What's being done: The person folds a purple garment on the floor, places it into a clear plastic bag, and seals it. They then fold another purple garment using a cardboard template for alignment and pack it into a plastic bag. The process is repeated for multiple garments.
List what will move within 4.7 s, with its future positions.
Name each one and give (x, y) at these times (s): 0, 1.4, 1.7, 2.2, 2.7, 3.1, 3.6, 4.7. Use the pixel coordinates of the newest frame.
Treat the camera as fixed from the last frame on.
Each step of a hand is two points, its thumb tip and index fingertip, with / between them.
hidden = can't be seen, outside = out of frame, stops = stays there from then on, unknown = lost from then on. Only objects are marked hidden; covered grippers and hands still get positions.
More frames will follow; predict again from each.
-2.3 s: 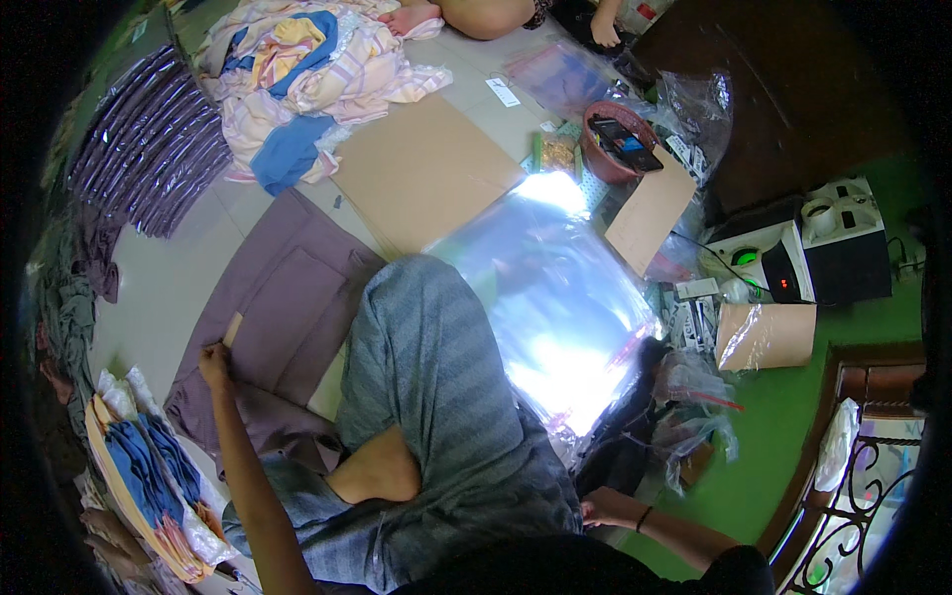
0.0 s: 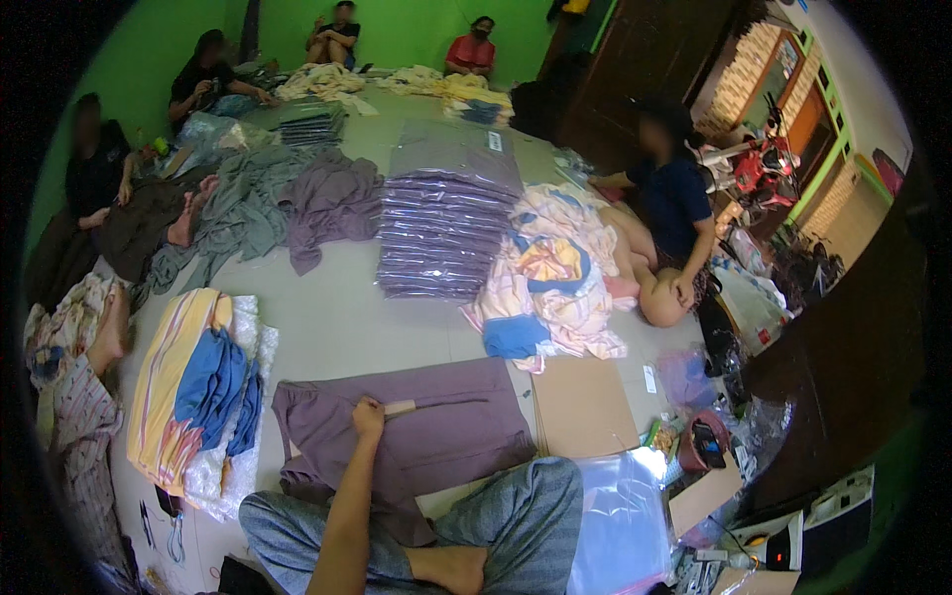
purple buttoned garment: (405, 428) (396, 442) (395, 438) (398, 435) (398, 435) (398, 435) (398, 435) (394, 446)
small thread snips: hidden (408, 414) (401, 414) (552, 442) hidden hidden hidden hidden
left hand: (378, 405)/(375, 403) (383, 420)/(382, 418) (381, 420)/(381, 419) (302, 438)/(299, 435) (263, 559)/(258, 570) outside unknown
right hand: outside (417, 421)/(425, 412) (413, 417)/(420, 411) (545, 450)/(562, 445) (575, 549)/(587, 553) (566, 565)/(579, 566) (422, 566)/(424, 526) (427, 538)/(429, 519)

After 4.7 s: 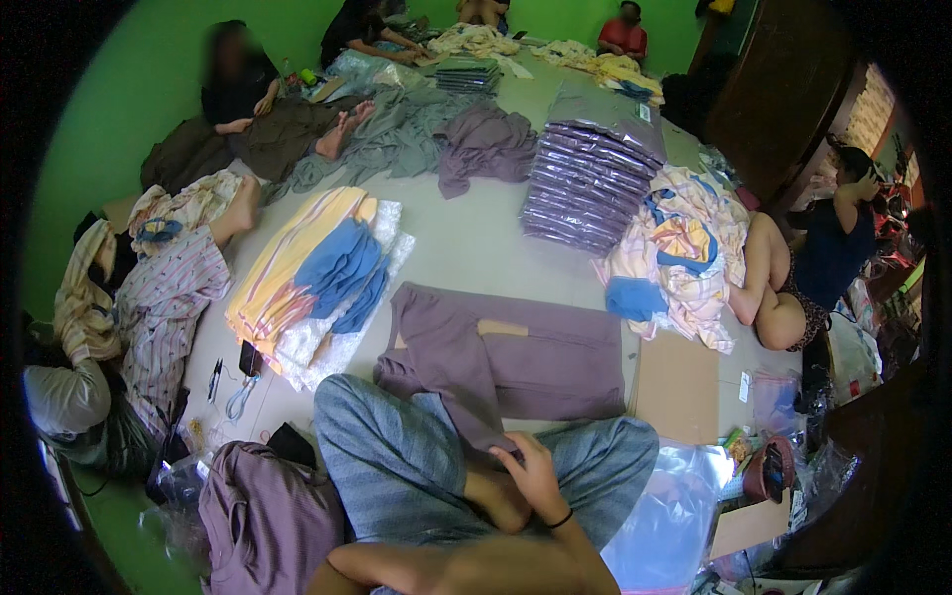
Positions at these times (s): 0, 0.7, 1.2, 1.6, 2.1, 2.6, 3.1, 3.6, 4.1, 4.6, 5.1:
left hand: outside (505, 469)/(500, 459) (489, 468)/(489, 461) (495, 483)/(492, 473) (478, 497)/(470, 489) (486, 509)/(496, 485) (460, 409)/(468, 398) (431, 304)/(430, 301) (436, 298)/(425, 295) (418, 300)/(405, 293) (419, 380)/(406, 362)
right hand: (495, 451)/(505, 435) (511, 456)/(518, 435) (524, 457)/(532, 450) (535, 466)/(535, 450) (538, 486)/(541, 471) (537, 499)/(531, 479) (510, 416)/(516, 397) (463, 303)/(469, 289) (465, 299)/(463, 275) (446, 311)/(448, 311) (447, 302)/(452, 294)

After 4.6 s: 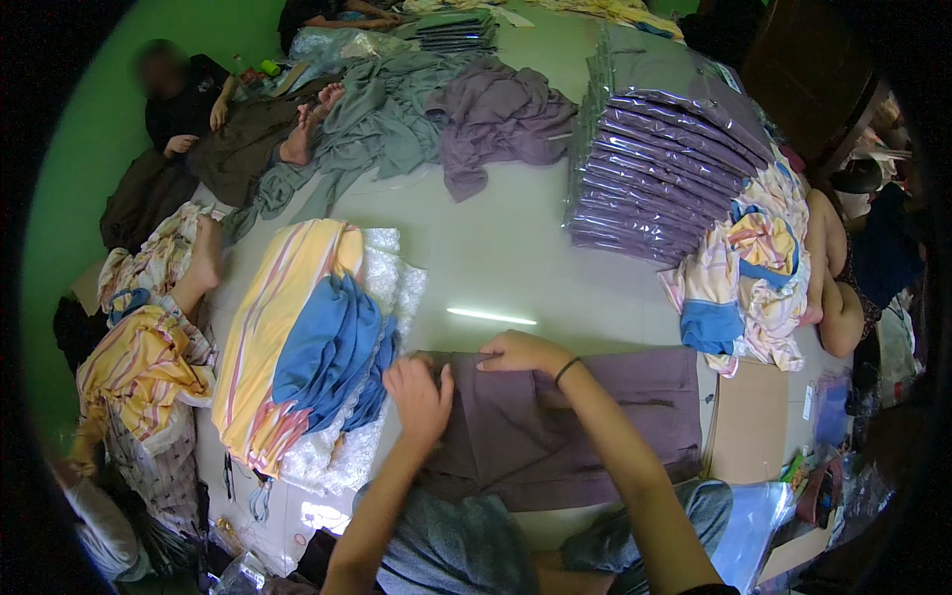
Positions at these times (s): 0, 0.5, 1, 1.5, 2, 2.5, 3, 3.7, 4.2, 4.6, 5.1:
purple buttoned garment: (547, 427) (546, 429) (555, 420) (561, 417) (561, 417) (555, 396) (554, 399) (494, 392) (490, 387) (562, 401) (578, 397)
left hand: (445, 372)/(426, 365) (461, 460)/(442, 439) (516, 450)/(491, 410) (512, 390)/(474, 356) (541, 417)/(521, 376) (603, 479)/(614, 459) (651, 477)/(662, 461) (469, 455)/(474, 443) (448, 439)/(442, 399) (561, 461)/(557, 442) (555, 424)/(560, 410)
right hand: (483, 371)/(484, 364) (481, 355)/(486, 338) (534, 467)/(528, 433) (625, 385)/(641, 355) (646, 372)/(662, 347) (665, 372)/(690, 363) (663, 377)/(683, 374) (474, 336)/(498, 315) (537, 449)/(531, 422) (627, 389)/(625, 360) (599, 433)/(591, 405)

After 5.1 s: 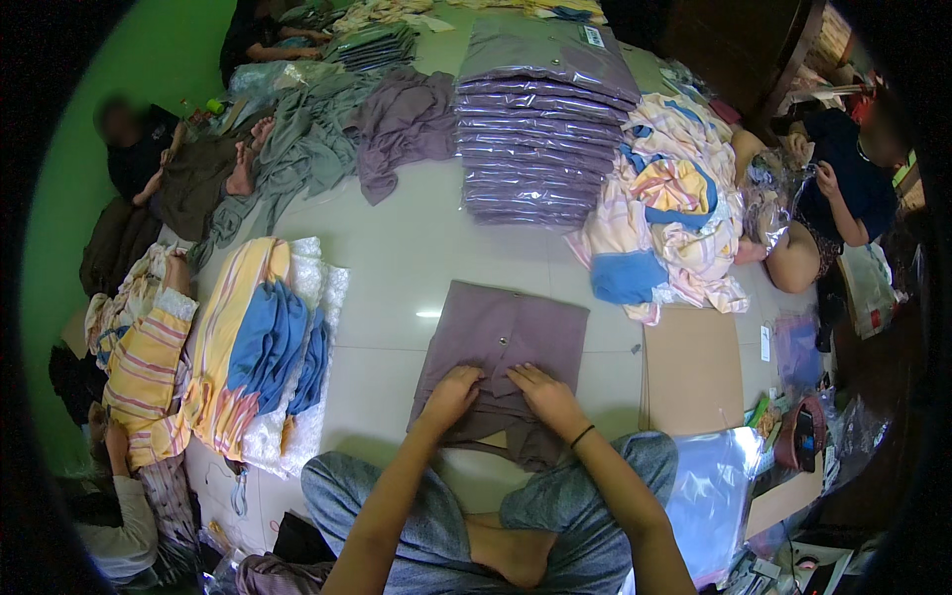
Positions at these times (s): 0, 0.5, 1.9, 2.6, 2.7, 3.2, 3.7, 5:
purple buttoned garment: (501, 364) (497, 366) (487, 372) (504, 367) (507, 357) (515, 366) (513, 373) (514, 436)
left hand: (480, 391)/(481, 377) (488, 414)/(487, 400) (433, 399)/(409, 386) (478, 392)/(460, 373) (516, 400)/(508, 388) (496, 393)/(469, 371) (441, 429)/(442, 424) (465, 471)/(489, 458)
right hand: (526, 396)/(511, 370) (512, 430)/(492, 417) (549, 394)/(572, 388) (527, 395)/(531, 374) (532, 389)/(526, 381) (531, 391)/(527, 379) (533, 394)/(529, 376) (551, 480)/(539, 442)

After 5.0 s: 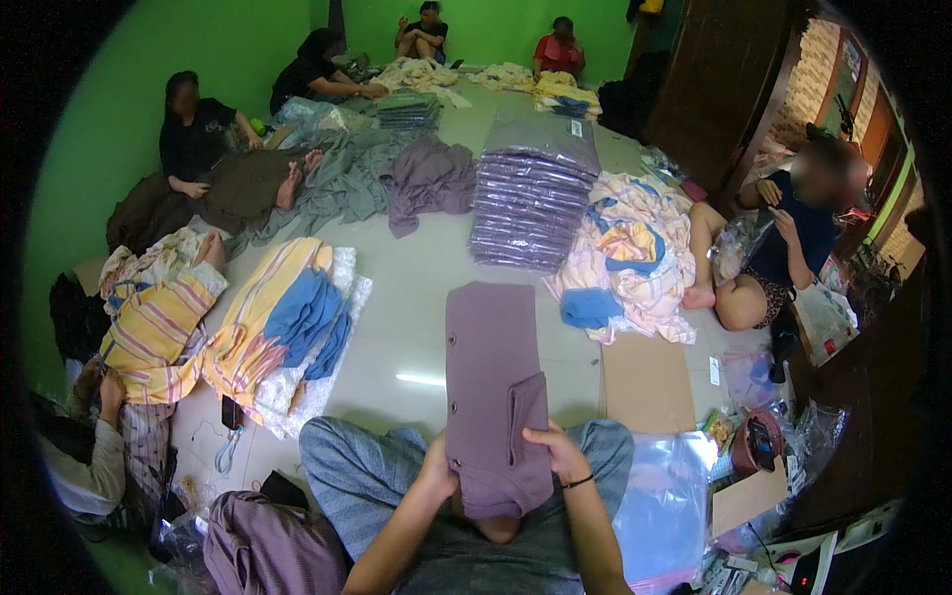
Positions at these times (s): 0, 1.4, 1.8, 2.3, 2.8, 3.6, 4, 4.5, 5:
purple buttoned garment: (497, 399) (475, 411) (475, 412) (476, 414) (475, 415) (473, 412) (484, 407) (592, 394) (584, 392)
clear plastic bag: hidden hidden hidden hidden (669, 469) (668, 462) (608, 403) (475, 356) (445, 362)
left hand: (456, 420)/(475, 418) (642, 473)/(648, 458) (643, 468)/(647, 455) (644, 468)/(647, 457) (647, 469)/(648, 462) (702, 482)/(695, 480) (561, 344)/(566, 344) (391, 335)/(391, 341) (425, 374)/(420, 349)
right hand: (525, 432)/(515, 410) (492, 432)/(492, 418) (493, 434)/(491, 421) (494, 433)/(490, 420) (493, 434)/(491, 421) (493, 433)/(490, 418) (501, 430)/(493, 422) (600, 414)/(593, 406) (599, 410)/(583, 405)

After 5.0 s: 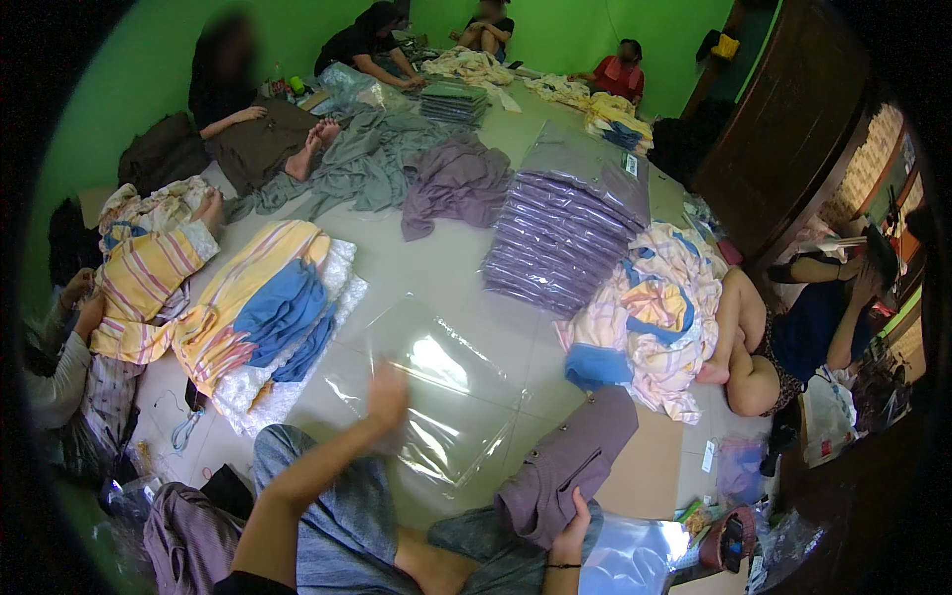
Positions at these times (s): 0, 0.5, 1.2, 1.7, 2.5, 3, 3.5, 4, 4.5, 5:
purple buttoned garment: (568, 464) (547, 461) (542, 461) (538, 463) (450, 493) (456, 494) (466, 490) (457, 505) (476, 480) (495, 478)
clear plastic bag: (428, 390) (434, 363) (434, 363) (421, 359) (436, 350) (422, 369) (457, 403) (450, 411) (491, 419) (522, 369)
left hand: (404, 398)/(404, 369) (450, 455)/(456, 427) (461, 426)/(454, 420) (452, 416)/(449, 411) (435, 392)/(433, 391) (443, 437)/(444, 429) (453, 482)/(462, 471) (441, 495)/(445, 487) (437, 519)/(415, 480) (417, 498)/(419, 456)
right hand: (580, 489)/(564, 477) (560, 491)/(558, 475) (556, 488)/(553, 474) (551, 491)/(550, 476) (470, 512)/(469, 493) (482, 509)/(471, 498) (488, 505)/(484, 485) (486, 522)/(477, 505) (484, 532)/(501, 497) (502, 532)/(525, 491)

